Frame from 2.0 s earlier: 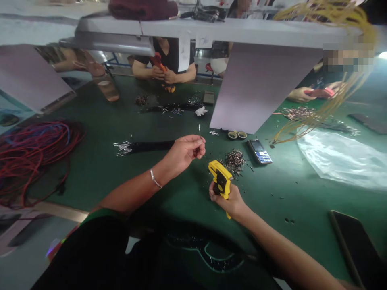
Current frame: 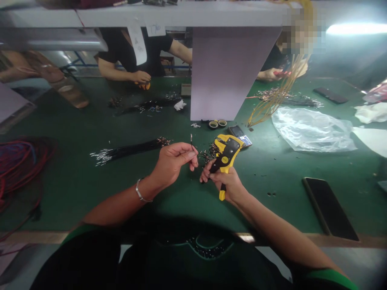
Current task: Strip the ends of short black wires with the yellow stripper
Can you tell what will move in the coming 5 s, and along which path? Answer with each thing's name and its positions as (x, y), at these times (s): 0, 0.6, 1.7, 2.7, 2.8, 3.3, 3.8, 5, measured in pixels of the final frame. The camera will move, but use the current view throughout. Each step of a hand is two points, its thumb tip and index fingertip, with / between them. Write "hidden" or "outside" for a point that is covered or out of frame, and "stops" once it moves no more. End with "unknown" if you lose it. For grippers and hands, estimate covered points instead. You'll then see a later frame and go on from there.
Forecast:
yellow wire stripper: (226, 158) (232, 154) (231, 155) (226, 159) (223, 160) (207, 164) (214, 160) (209, 164)
short black wire: (193, 147) (192, 147) (191, 158) (182, 153) (182, 153) (171, 143) (182, 152) (183, 156)
left hand: (197, 154)/(197, 154) (196, 152)/(196, 152) (201, 161)/(200, 160) (197, 156)/(195, 153) (197, 157)/(197, 154) (185, 143)/(184, 141) (193, 152)/(192, 151) (201, 162)/(194, 161)
right hand: (209, 177)/(210, 170) (213, 169)/(215, 161) (216, 173)/(216, 165) (212, 178)/(211, 169) (209, 180)/(208, 171) (202, 188)/(196, 170) (209, 185)/(202, 164) (211, 181)/(208, 160)

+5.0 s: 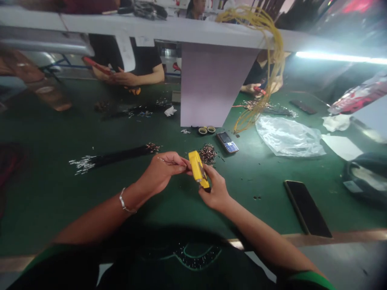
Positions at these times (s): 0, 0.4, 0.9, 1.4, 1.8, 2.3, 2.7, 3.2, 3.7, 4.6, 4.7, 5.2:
yellow wire stripper: (198, 171) (195, 172) (192, 173) (192, 174) (191, 174) (190, 174) (193, 170) (204, 162) (209, 159) (207, 162) (212, 162) (246, 186)
short black wire: (172, 164) (177, 162) (175, 160) (176, 161) (176, 161) (175, 162) (177, 161) (175, 156) (167, 154) (155, 165) (158, 162) (164, 172)
left hand: (190, 169)/(183, 168) (192, 167)/(186, 165) (189, 165)/(182, 164) (191, 167)/(184, 166) (192, 168)/(184, 166) (190, 169)/(185, 165) (191, 167)/(186, 164) (185, 159)/(181, 158) (178, 157)/(175, 155) (163, 171)/(166, 166) (168, 167)/(168, 163) (170, 177)/(166, 175)
right hand: (201, 188)/(197, 166) (203, 186)/(199, 164) (202, 187)/(199, 165) (202, 187)/(198, 166) (202, 188)/(198, 170) (201, 188)/(198, 179) (199, 186)/(198, 183) (200, 181)/(198, 172) (198, 186)/(195, 168) (199, 177)/(195, 158) (205, 177)/(201, 159) (235, 207)/(231, 194)

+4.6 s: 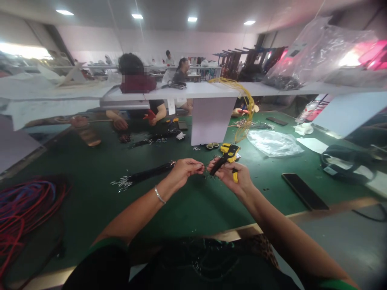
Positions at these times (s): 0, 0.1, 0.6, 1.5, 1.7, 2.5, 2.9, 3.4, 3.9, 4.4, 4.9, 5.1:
yellow wire stripper: (229, 156) (231, 156) (256, 174) (230, 161) (229, 154) (226, 159) (224, 161) (225, 163) (224, 164) stops
short black wire: (195, 164) (196, 163) (194, 175) (198, 157) (209, 157) (208, 159) (208, 160) (211, 160) (211, 160) (209, 162) (196, 151) (195, 151)
left hand: (203, 166)/(201, 165) (204, 164)/(202, 163) (200, 178)/(196, 178) (203, 162)/(201, 160) (214, 159)/(210, 158) (211, 161)/(209, 160) (213, 161)/(211, 163) (214, 159)/(214, 163) (215, 161)/(213, 165) (215, 164)/(213, 167) (202, 151)/(202, 153) (199, 151)/(200, 152)
right hand: (225, 167)/(220, 156) (229, 167)/(223, 157) (253, 190)/(247, 183) (229, 174)/(225, 169) (227, 167)/(224, 161) (216, 164)/(218, 162) (215, 167)/(217, 165) (216, 171)/(217, 168) (216, 172)/(217, 169) (216, 171)/(217, 168) (217, 178)/(212, 171) (219, 182)/(212, 172)

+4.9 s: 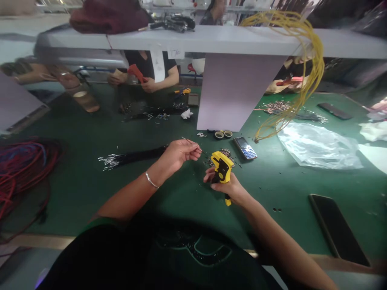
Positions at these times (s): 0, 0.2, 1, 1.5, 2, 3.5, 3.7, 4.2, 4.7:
short black wire: (191, 143) (190, 143) (195, 147) (196, 149) (198, 151) stops
left hand: (199, 145)/(198, 148) (196, 145)/(197, 146) (201, 147)/(202, 149) (202, 149)/(203, 151) (203, 150)/(204, 153) (205, 153)/(205, 155) (205, 154)/(205, 156) (204, 152)/(204, 154) (213, 164)/(214, 162)
right hand: (210, 186)/(208, 173) (212, 190)/(208, 174) (214, 188)/(208, 177) (213, 190)/(207, 178) (216, 190)/(208, 178) (211, 187)/(208, 181) stops

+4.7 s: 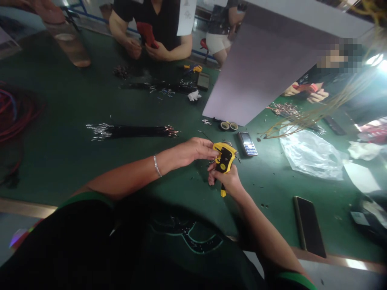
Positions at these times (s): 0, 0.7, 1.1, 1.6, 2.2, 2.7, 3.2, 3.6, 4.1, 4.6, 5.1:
yellow wire stripper: (224, 161) (219, 161) (224, 164) (222, 165) (216, 161) (219, 165) (221, 167) (223, 168) (230, 168) stops
left hand: (221, 154)/(221, 152) (228, 174)/(223, 167) (229, 181)/(225, 172) (214, 142)/(216, 145) (216, 144)/(218, 143) (215, 143)/(217, 142) (219, 142)/(221, 147) (218, 143)/(222, 146) (220, 142)/(225, 144) (219, 141)/(225, 145) (221, 144)/(225, 147)
right hand: (210, 172)/(210, 170) (210, 173)/(213, 175) (211, 176)/(213, 179) (210, 176)/(209, 173) (210, 176)/(207, 170) (212, 187)/(209, 166) (214, 187)/(211, 174) (212, 188)/(208, 175) (217, 189)/(211, 176) (216, 189)/(212, 179) (215, 188)/(213, 182)

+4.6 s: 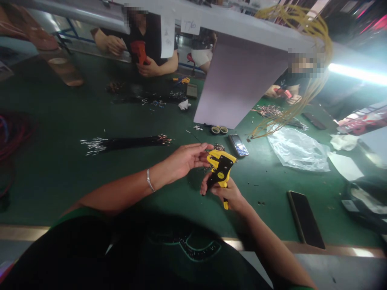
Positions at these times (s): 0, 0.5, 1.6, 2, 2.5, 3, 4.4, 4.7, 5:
yellow wire stripper: (221, 171) (221, 171) (216, 177) (215, 178) (222, 173) (228, 169) (219, 174) stops
short black wire: (195, 138) (196, 140) (202, 147) (199, 147) (200, 148) (197, 139) (201, 149) stops
left hand: (208, 145)/(214, 148) (210, 148)/(215, 150) (204, 145)/(209, 145) (204, 145)/(209, 147) (201, 143)/(205, 146) (199, 136)/(203, 138) (204, 145)/(207, 147) stops
right hand: (210, 191)/(206, 182) (210, 190)/(207, 184) (203, 188)/(207, 188) (203, 190)/(206, 190) (210, 185)/(213, 187) (212, 183)/(214, 180) (206, 190)/(207, 188) (207, 189)/(209, 189) (208, 188)/(211, 188)

